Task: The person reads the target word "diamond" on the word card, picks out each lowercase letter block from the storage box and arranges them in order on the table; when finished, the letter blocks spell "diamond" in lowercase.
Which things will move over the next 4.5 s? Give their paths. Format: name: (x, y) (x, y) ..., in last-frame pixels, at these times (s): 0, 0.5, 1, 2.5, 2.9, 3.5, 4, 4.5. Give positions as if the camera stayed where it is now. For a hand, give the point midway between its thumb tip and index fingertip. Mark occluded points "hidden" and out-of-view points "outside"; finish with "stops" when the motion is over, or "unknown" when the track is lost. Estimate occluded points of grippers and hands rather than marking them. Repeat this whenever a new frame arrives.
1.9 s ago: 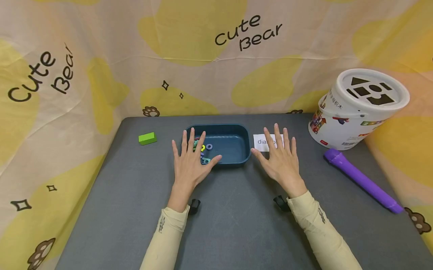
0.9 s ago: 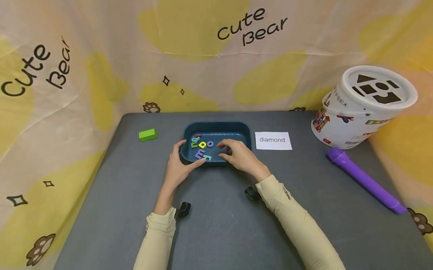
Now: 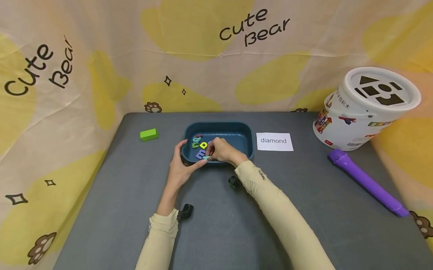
teal letter d: (206, 157) (222, 149) (263, 150) (258, 165) stops
right hand: (205, 158) (217, 150) (260, 149) (205, 145) (196, 144) (193, 142) (203, 145) (212, 148)

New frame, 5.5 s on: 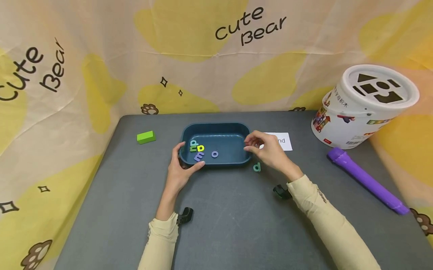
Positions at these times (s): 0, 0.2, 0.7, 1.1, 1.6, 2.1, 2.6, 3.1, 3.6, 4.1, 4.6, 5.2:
dark red letter i: (248, 144) (262, 148) (264, 165) (261, 168) (258, 172) (263, 167) hidden hidden hidden (263, 166) stops
right hand: (242, 148) (258, 151) (262, 165) (263, 168) (254, 167) (261, 165) (258, 165) (255, 164) (249, 145) (208, 149) (189, 150) (193, 148)

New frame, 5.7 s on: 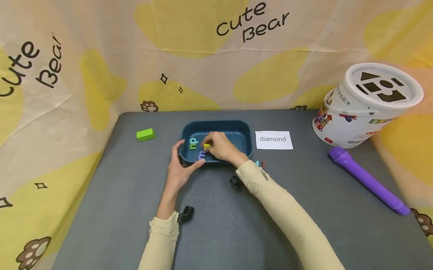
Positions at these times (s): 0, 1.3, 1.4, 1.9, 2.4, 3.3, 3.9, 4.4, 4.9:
yellow letter a: (207, 146) (272, 163) stops
purple letter m: (202, 155) (202, 155) (202, 155) (202, 155) (202, 155) (203, 154) (207, 150) (232, 142) (279, 152)
right hand: (201, 147) (270, 163) (270, 164) (263, 148) (222, 145) (199, 156) (200, 151) (226, 144) (272, 153)

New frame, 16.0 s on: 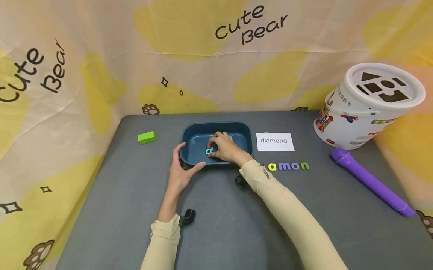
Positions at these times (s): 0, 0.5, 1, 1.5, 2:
teal letter d: (209, 151) (233, 143) (292, 142) (313, 161) (314, 164)
right hand: (206, 153) (230, 145) (288, 145) (311, 164) (312, 168)

